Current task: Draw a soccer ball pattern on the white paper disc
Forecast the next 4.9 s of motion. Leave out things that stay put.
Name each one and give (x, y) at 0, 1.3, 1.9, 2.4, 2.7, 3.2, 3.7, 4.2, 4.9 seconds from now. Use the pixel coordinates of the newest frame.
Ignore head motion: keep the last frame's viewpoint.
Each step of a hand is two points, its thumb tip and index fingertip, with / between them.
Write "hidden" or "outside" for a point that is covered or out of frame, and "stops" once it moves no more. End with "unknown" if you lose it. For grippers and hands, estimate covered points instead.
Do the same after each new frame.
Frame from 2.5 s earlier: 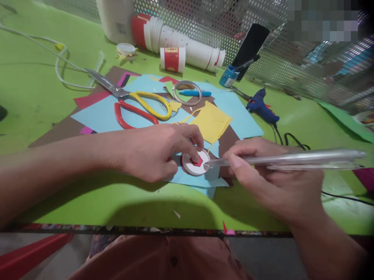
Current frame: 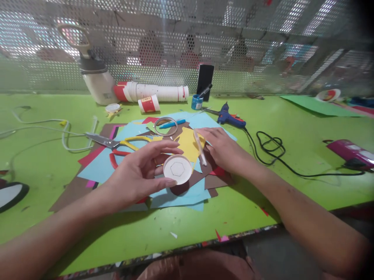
white paper disc: (178, 169) (173, 160) (168, 153) (177, 179) (177, 178) (163, 156) (166, 157) (177, 178) (171, 172)
silver translucent pen: (200, 148) (200, 148) (200, 148) (200, 148) (200, 148) (198, 148) (194, 133) (188, 138) (188, 138)
left hand: (177, 183)/(178, 148) (179, 170)/(174, 147) (176, 164)/(170, 143) (180, 195)/(182, 169) (179, 192)/(183, 158) (172, 163)/(169, 144) (176, 166)/(169, 143) (176, 194)/(185, 166) (178, 181)/(178, 162)
right hand: (210, 145)/(194, 132) (189, 155)/(188, 159) (196, 155)/(192, 157) (205, 135)/(206, 133) (202, 131)/(204, 127) (198, 149)/(199, 146) (200, 139)/(203, 135) (192, 138)/(195, 136) (197, 131)/(199, 133)

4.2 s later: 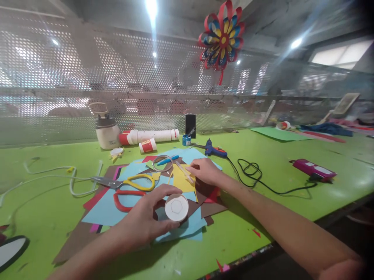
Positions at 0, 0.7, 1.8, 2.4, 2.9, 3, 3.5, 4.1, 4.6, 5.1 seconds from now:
white paper disc: (176, 208) (172, 202) (173, 195) (198, 248) (197, 249) (197, 251) (191, 236) (185, 225) (178, 213) (170, 201)
left hand: (177, 224)/(182, 196) (178, 208)/(176, 193) (174, 204)/(174, 181) (197, 263)/(204, 225) (193, 265)/(207, 237) (194, 267)/(207, 237) (195, 265)/(193, 218) (182, 240)/(193, 212) (175, 225)/(181, 201) (172, 209)/(170, 191)
right hand: (186, 171)/(189, 169) (189, 165)/(191, 166) (177, 184)/(178, 191) (202, 147)/(202, 148) (181, 156)/(181, 153) (184, 158)/(184, 154) unknown

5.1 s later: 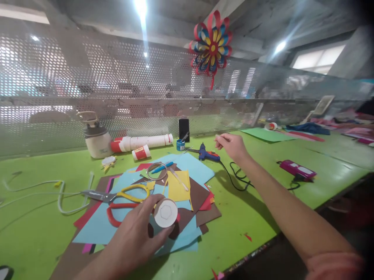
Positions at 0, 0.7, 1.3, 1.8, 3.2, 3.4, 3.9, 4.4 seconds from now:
white paper disc: (165, 212) (172, 224) (174, 227) (176, 227) (171, 219) (172, 219) (173, 219) (158, 198)
silver translucent pen: (179, 180) (179, 180) (179, 180) (179, 180) (179, 180) (179, 180) (178, 187) (213, 160)
left hand: (168, 222)/(165, 202) (168, 235)/(176, 209) (173, 240)/(177, 217) (174, 246)/(177, 220) (172, 231)/(171, 211) (171, 233)/(172, 214) (172, 232)/(173, 205) (165, 207)/(159, 190)
right hand: (214, 137)/(213, 136) (208, 145)/(208, 143) (205, 153)/(206, 155) (202, 157)/(203, 159) (198, 163)/(199, 162) (194, 167)/(194, 166) (173, 184)/(171, 179) (209, 157)/(211, 161)

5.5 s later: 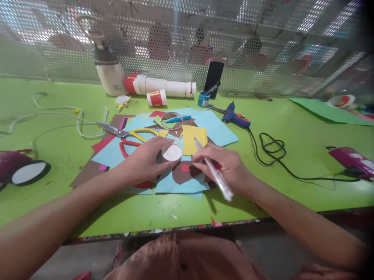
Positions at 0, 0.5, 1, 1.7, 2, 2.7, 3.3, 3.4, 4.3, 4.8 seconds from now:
white paper disc: (172, 152) (171, 153) (170, 152) (170, 152) (171, 151) (170, 152) (170, 152) (171, 153) (174, 152) (189, 170)
silver translucent pen: (213, 169) (189, 183) (189, 188) (253, 206) (250, 203) (248, 202) (253, 209) (252, 212) (264, 223) (266, 221)
small red paper hexagon: (185, 167) hidden hidden hidden hidden hidden (230, 189) (231, 189) hidden hidden
left hand: (178, 160)/(176, 147) (175, 161)/(175, 140) (174, 161)/(176, 138) (177, 160)/(176, 139) (177, 161)/(176, 143) (176, 161)/(174, 144) (175, 161)/(173, 146) (176, 162)/(174, 146) (178, 162)/(178, 146) (191, 184)/(195, 162)
right hand: (196, 164)/(194, 162) (186, 174)/(184, 178) (187, 175)/(185, 178) (253, 192)/(235, 195) (242, 184)/(235, 187) (241, 188)/(230, 187) (239, 198)/(234, 194) (239, 198)/(235, 194) (243, 201)/(236, 191) (244, 197)/(237, 188)

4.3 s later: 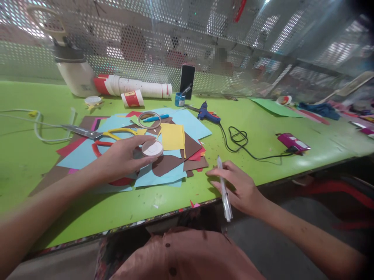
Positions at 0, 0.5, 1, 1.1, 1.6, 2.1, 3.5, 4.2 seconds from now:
white paper disc: (152, 148) (166, 161) (168, 167) (167, 167) stops
silver translucent pen: (224, 188) (225, 185) (214, 127) (209, 131) (196, 143) (198, 145) (197, 148) (197, 148)
left hand: (156, 156)/(156, 142) (169, 173)/(172, 154) (164, 177)/(176, 165) (165, 176)/(176, 164) (165, 175)/(172, 145) (168, 176)/(172, 144) (167, 173)/(171, 145) (166, 172)/(171, 145)
right hand: (215, 181)/(208, 174) (215, 178)/(208, 170) (192, 132)/(190, 137) (185, 138)/(189, 146) (178, 148)/(182, 153) (177, 152)/(181, 158) (174, 159)/(178, 163) (175, 157)/(179, 162)

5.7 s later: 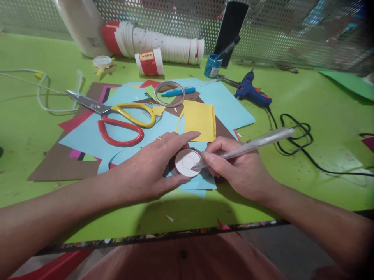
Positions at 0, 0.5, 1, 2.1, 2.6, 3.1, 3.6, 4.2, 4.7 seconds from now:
right hand: (203, 155)/(208, 164) (202, 158)/(207, 167) (203, 158)/(207, 166) (202, 158)/(207, 167) (203, 160)/(209, 169) (204, 159)/(210, 168) (203, 158)/(208, 166) (201, 160)/(207, 167) (202, 164)/(207, 172)

